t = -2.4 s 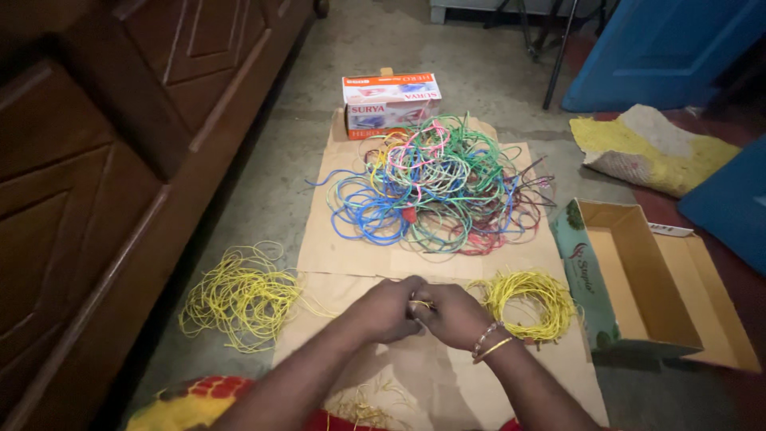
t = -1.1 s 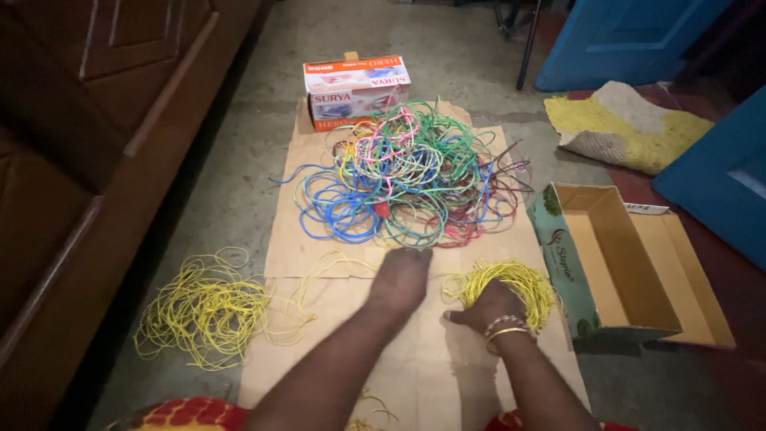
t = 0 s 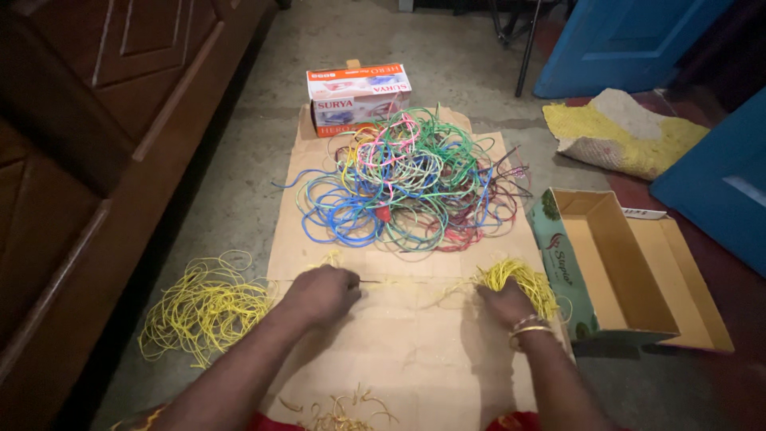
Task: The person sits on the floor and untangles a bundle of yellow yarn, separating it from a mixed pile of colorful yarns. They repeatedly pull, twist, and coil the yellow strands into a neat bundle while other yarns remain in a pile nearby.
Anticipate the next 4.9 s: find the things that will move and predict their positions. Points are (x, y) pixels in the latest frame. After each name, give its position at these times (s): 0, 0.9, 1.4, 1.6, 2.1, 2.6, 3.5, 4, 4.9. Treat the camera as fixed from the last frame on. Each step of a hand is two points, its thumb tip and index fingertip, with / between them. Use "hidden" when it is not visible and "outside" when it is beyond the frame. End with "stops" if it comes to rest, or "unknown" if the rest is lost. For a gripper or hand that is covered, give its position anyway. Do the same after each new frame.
coiled yellow yarn bundle: (519, 292) (487, 290) (537, 250) (602, 232) (485, 293) (452, 304) (531, 215) (580, 230) (527, 238)
loose tangle of yellow yarn: (206, 311) (206, 311) (206, 311) (206, 311) (206, 311) (189, 320) (207, 319) (190, 304) (218, 307)
left hand: (361, 295)/(353, 294) (338, 222)/(328, 217) (339, 275)/(311, 277) (320, 294)/(296, 299) (374, 335)/(350, 324) (408, 298)/(399, 287) (326, 276)/(294, 292) (292, 316)/(269, 325) (445, 261)/(444, 273)
right hand: (480, 289)/(503, 278) (490, 284)/(503, 300) (624, 192)/(635, 236) (695, 199)/(702, 235) (497, 237)/(496, 255) (447, 262)/(423, 275) (636, 168)/(630, 207) (655, 179)/(649, 205) (622, 148)/(628, 200)

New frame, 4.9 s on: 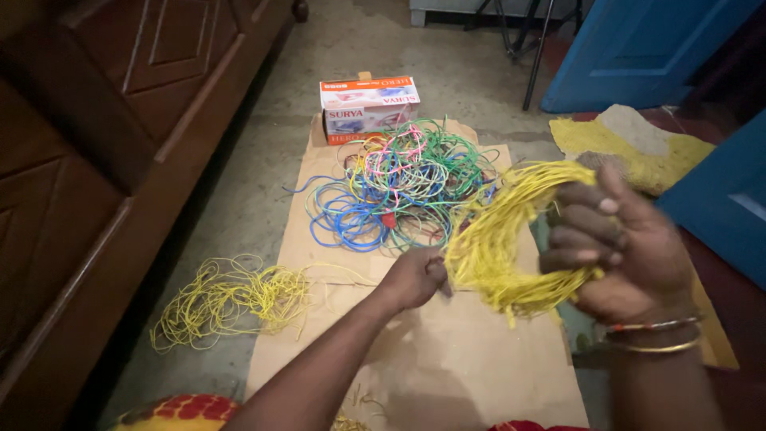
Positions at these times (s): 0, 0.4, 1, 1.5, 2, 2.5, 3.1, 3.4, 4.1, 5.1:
coiled yellow yarn bundle: (521, 239) (575, 238) (452, 283) (391, 331) (424, 277) (484, 237) (420, 277) (412, 295) (411, 329) (400, 320)
loose tangle of yellow yarn: (233, 303) (232, 301) (215, 304) (210, 305) (213, 305) (216, 317) (297, 276) (334, 327) (342, 326) hidden
left hand: (449, 265)/(448, 277) (363, 309)/(348, 315) (389, 334)/(375, 321) (386, 279)/(362, 274) (324, 292)/(304, 307) (313, 301)/(306, 301) (373, 332)/(373, 317) (404, 310)/(405, 289) (407, 279)/(393, 277) (394, 288)/(403, 274)
right hand: (610, 162)/(613, 208) (647, 189)/(643, 213) (443, 244)/(430, 264) (402, 266)/(392, 310) (479, 207)/(490, 249) (559, 188)/(554, 219) (403, 256)/(396, 280) (399, 269)/(382, 275) (400, 298)/(411, 309) (416, 259)/(437, 287)

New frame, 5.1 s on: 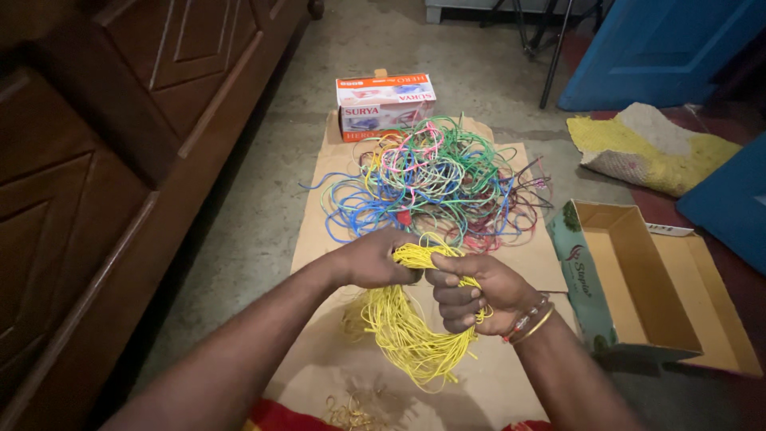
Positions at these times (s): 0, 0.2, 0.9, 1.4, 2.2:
coiled yellow yarn bundle: (421, 314) (439, 294) (544, 245) (585, 234) (558, 252)
left hand: (415, 282)/(423, 268) (410, 264)/(439, 253) (353, 284)/(350, 299) (249, 271)/(262, 275) (460, 279)/(433, 229)
right hand: (440, 253)/(461, 282) (470, 237)/(492, 266) (601, 177)/(613, 211) (656, 171)/(666, 205) (595, 195)/(614, 237)

